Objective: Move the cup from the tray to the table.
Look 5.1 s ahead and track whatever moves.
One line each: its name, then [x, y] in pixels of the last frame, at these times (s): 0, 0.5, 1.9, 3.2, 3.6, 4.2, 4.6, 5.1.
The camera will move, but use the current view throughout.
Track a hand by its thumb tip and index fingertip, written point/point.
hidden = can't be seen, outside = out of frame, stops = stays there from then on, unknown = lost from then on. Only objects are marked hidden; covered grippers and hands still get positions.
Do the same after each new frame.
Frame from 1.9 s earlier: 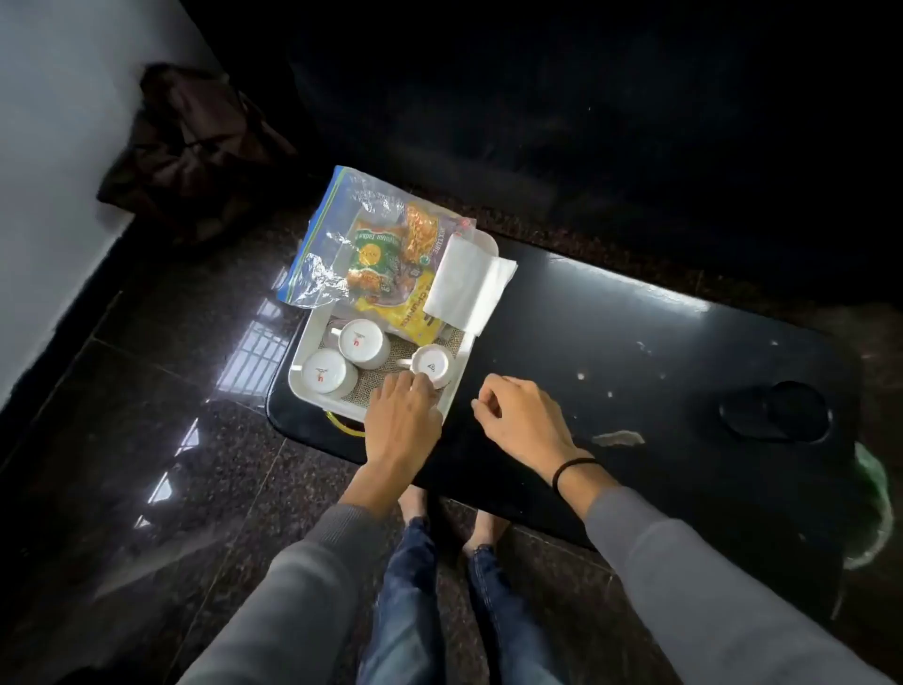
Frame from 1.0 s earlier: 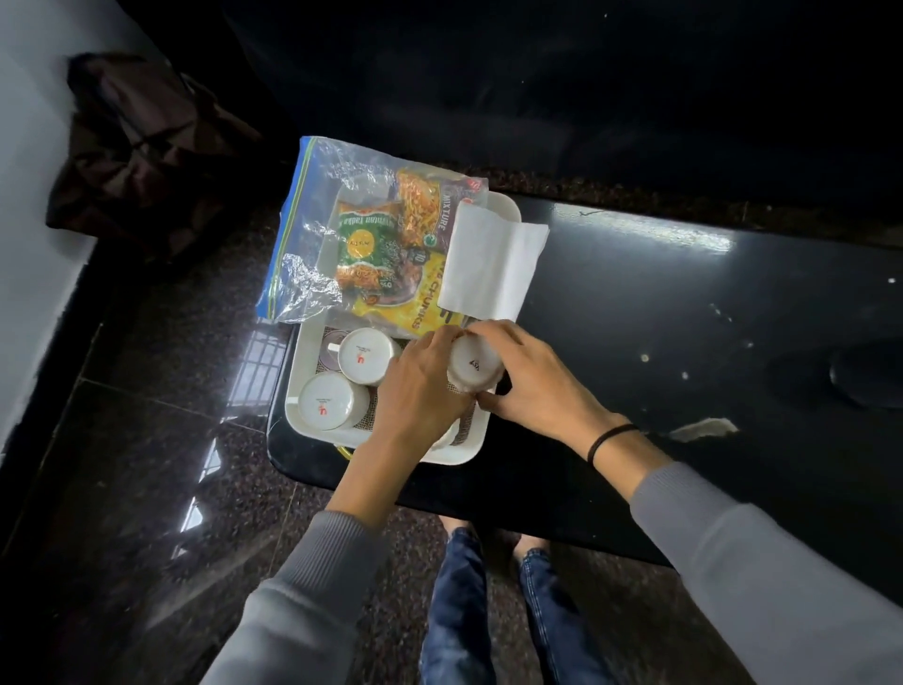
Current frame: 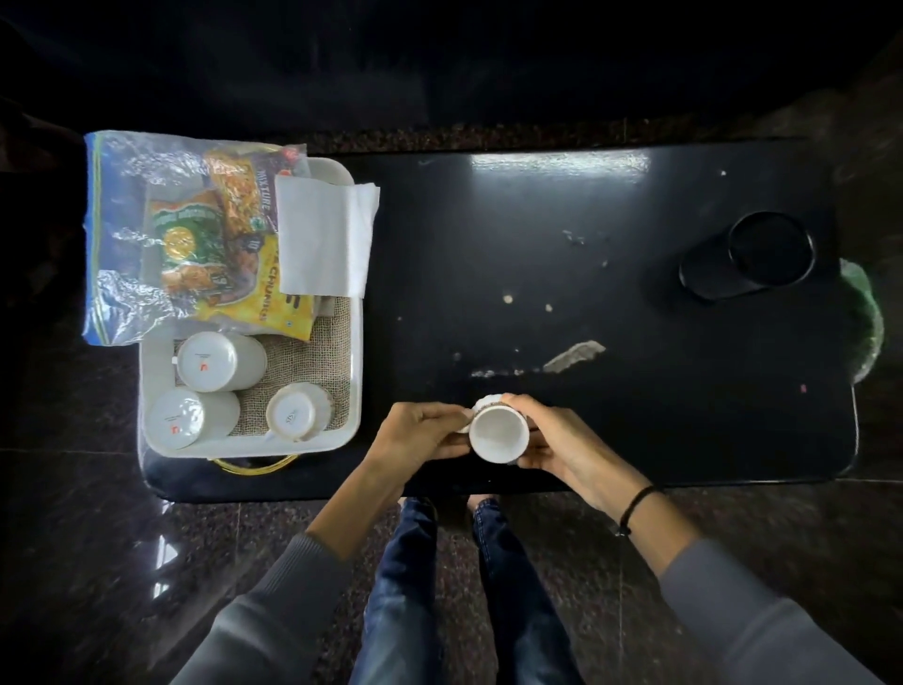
small white scalloped cup: [299, 411] [299, 411] [325, 385] [635, 414] [621, 414] [608, 421] [595, 426] [595, 426]
left hand: [470, 419]/[474, 418] [465, 402]/[466, 423] [349, 406]/[320, 343] [591, 433]/[614, 398] [573, 420]/[601, 396] [531, 378]/[564, 364] [490, 359]/[508, 346] [272, 366]/[282, 330]
right hand: [503, 396]/[486, 416] [520, 382]/[529, 427] [327, 349]/[350, 370] [603, 412]/[644, 412] [586, 408]/[643, 413] [593, 395]/[645, 409] [526, 361]/[542, 377] [300, 360]/[319, 360]

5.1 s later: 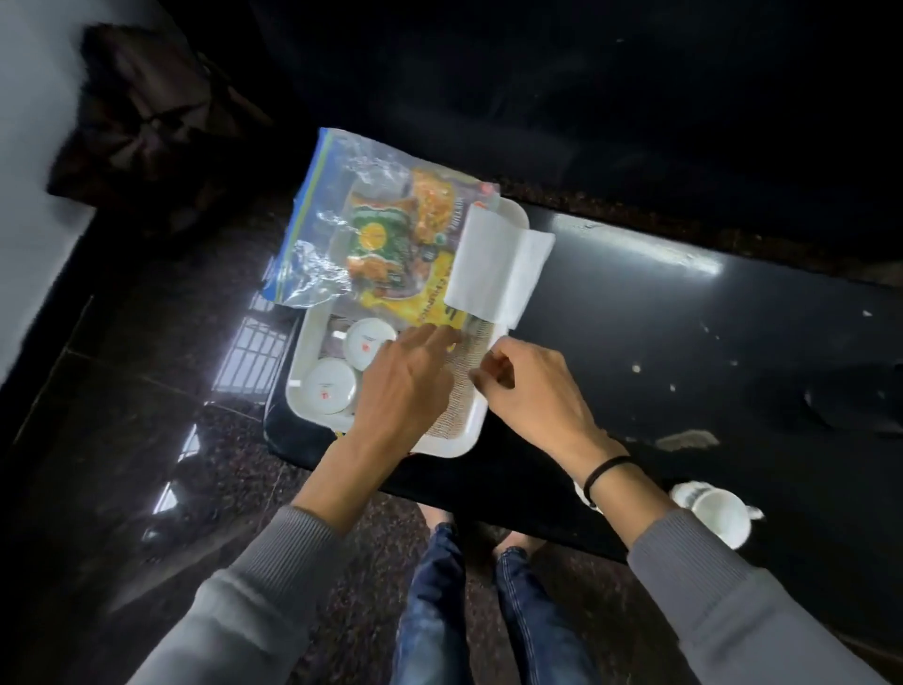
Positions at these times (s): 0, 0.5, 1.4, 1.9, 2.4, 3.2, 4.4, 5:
straight-sided white mug: [368, 343] [384, 345] [526, 336] [635, 372] [622, 407] [616, 407] stops
straight-sided white mug: [329, 386] [329, 386] [329, 386] [329, 386] [329, 386] [329, 386] [347, 388] [484, 350]
left hand: [442, 368]/[456, 339] [387, 368]/[386, 305] [532, 316]/[515, 305] [614, 382]/[618, 348] [600, 398]/[597, 400] [590, 394]/[585, 397] [355, 398]/[366, 356] [500, 348]/[481, 315]
right hand: [470, 370]/[484, 375] [412, 358]/[422, 346] [512, 363]/[528, 311] [644, 343]/[636, 365] [627, 367]/[639, 397] [654, 361]/[659, 406] [395, 356]/[412, 384] [509, 330]/[495, 334]

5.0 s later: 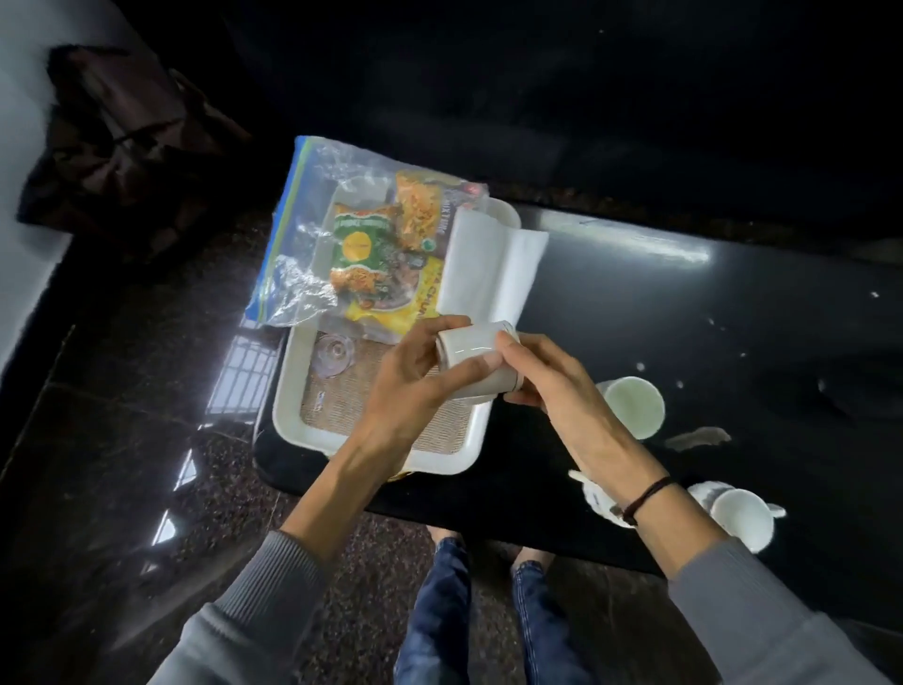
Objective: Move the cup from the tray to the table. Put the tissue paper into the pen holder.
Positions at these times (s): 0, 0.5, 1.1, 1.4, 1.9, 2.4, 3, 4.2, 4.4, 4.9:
straight-sided white mug: [478, 360] [745, 409] [740, 439] stops
white tissue paper: [491, 268] [491, 268] [491, 268] [491, 268] [491, 268] [491, 268] [488, 264] [703, 344] [778, 358] outside
left hand: [495, 357]/[472, 323] [693, 388]/[695, 376] [671, 400]/[678, 400] [669, 398]/[677, 398] [644, 361]/[653, 362] [478, 305]/[469, 279] [477, 279]/[439, 254] [714, 328]/[696, 290] [774, 349]/[762, 320] [883, 379]/[877, 360]
right hand: [504, 337]/[488, 342] [748, 406]/[764, 381] [713, 460]/[755, 418] [709, 461]/[757, 418] [684, 400]/[723, 356] [515, 295]/[517, 273] [498, 269]/[496, 250] [753, 341]/[733, 322] [834, 373]/[822, 351] outside

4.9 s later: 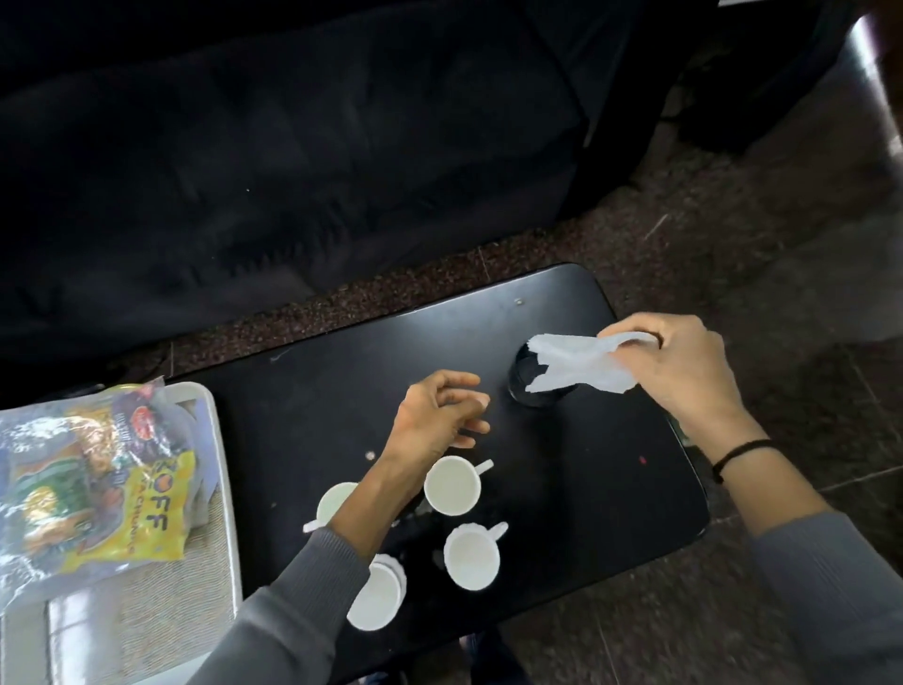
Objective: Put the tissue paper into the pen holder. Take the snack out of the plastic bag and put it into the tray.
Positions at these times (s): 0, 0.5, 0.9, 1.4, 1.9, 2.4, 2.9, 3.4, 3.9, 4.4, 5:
white tissue paper: [584, 362] [554, 359] [549, 359] [563, 353] stops
clear zip bag with blue seal: [82, 487] [82, 487] [82, 487] [82, 487] [82, 487] [104, 470] [111, 468] [57, 485] [20, 533] [67, 551] outside
green snack packet: [51, 500] [51, 500] [51, 500] [51, 500] [51, 500] [51, 500] [39, 503] outside outside outside outside
maroon and orange snack packet: [113, 432] [113, 432] [113, 432] [113, 432] [113, 432] [113, 432] [124, 427] [53, 461] hidden hidden outside
yellow soya chunks packet: [137, 510] [137, 510] [137, 510] [137, 510] [137, 510] [137, 510] [143, 521] [102, 562] [66, 556] [21, 547] outside
left hand: [482, 401]/[478, 385] [490, 395]/[487, 383] [501, 392]/[501, 379] [434, 409]/[433, 397] [162, 515]/[169, 498] outside outside outside outside outside outside
right hand: [623, 349]/[595, 342] [580, 350]/[574, 347] [561, 348]/[581, 327] [451, 387]/[464, 370] [171, 507]/[178, 490] [7, 545]/[20, 540] outside/[10, 542] outside outside outside outside

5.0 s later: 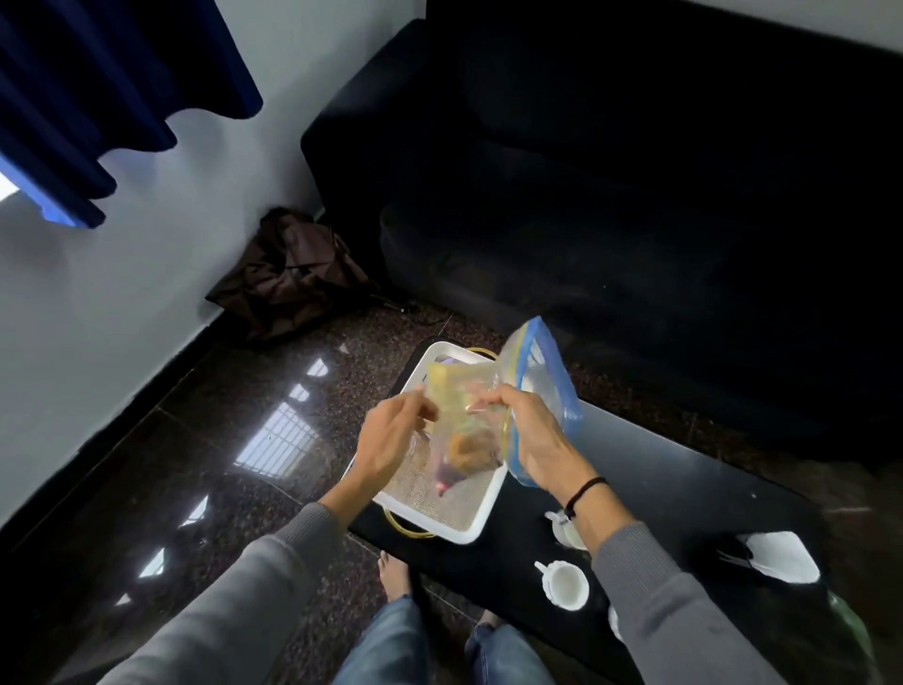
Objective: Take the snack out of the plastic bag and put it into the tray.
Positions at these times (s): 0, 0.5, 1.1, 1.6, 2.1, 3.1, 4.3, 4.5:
clear zip bag with blue seal: [494, 410] [466, 433] [448, 429] [434, 441] [427, 458] [438, 464] [465, 454] [465, 461]
green snack packet: [463, 428] [453, 429] [427, 401] [493, 410] [532, 388] [487, 385] stops
maroon and orange snack packet: [467, 458] [426, 486] [394, 466] [396, 467] [384, 473] [397, 465] [461, 437] [475, 426]
yellow soya chunks packet: [456, 393] [400, 410] [393, 390] [391, 414] [389, 423] [404, 424] [430, 423] [426, 430]
left hand: [423, 387]/[440, 421] [408, 412]/[414, 433] [389, 387]/[395, 403] [386, 408]/[385, 424] [384, 412]/[381, 430] [397, 415]/[398, 428] [417, 413]/[408, 432] [422, 421]/[426, 435]
right hand: [480, 400]/[468, 415] [559, 350]/[487, 384] [420, 414]/[422, 412] [490, 437]/[486, 433] [538, 398]/[533, 399] [513, 407]/[508, 407] [473, 435]/[476, 437] [476, 445]/[485, 444]

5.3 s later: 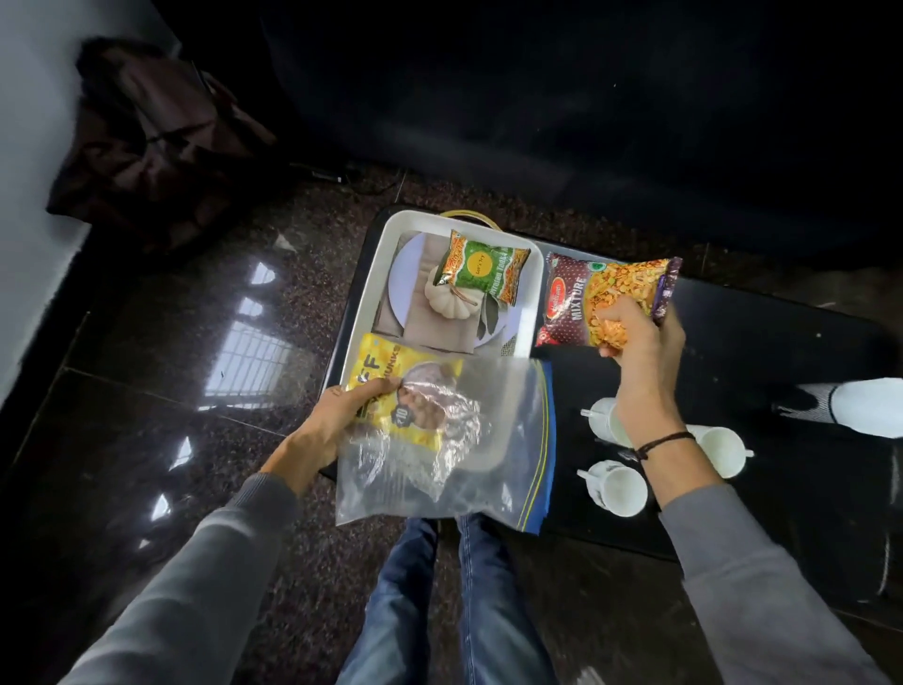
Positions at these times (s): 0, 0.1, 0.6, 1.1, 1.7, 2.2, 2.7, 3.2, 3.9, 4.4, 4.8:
clear zip bag with blue seal: [446, 438] [442, 446] [451, 443] [465, 433] [490, 439] [483, 405] [425, 377] [393, 363] [403, 367] [440, 379] [492, 363]
maroon and orange snack packet: [604, 302] [578, 296] [469, 317] [474, 313] [474, 313] [474, 313] [474, 313] [474, 313] [474, 313] [474, 313] hidden
yellow soya chunks packet: [406, 391] [411, 400] [417, 397] [426, 393] [453, 393] [488, 383] [532, 367] [540, 380] [469, 400] [465, 440] [465, 440]
left hand: [397, 386]/[396, 399] [401, 393]/[396, 408] [410, 391]/[403, 403] [411, 385]/[414, 394] [436, 390]/[441, 394] [399, 350]/[414, 360] [382, 357]/[404, 360] [367, 322]/[384, 327] [377, 327]/[396, 330] [423, 328]/[433, 339] [510, 335]/[506, 337]
right hand: [608, 307]/[618, 298] [576, 296]/[581, 288] [480, 326]/[486, 332] [575, 367]/[572, 369] [500, 407]/[483, 406] [512, 384]/[498, 387] [532, 367]/[535, 357] [542, 378]/[546, 374] [476, 403]/[494, 401] [491, 377]/[519, 313] [451, 401]/[512, 285]

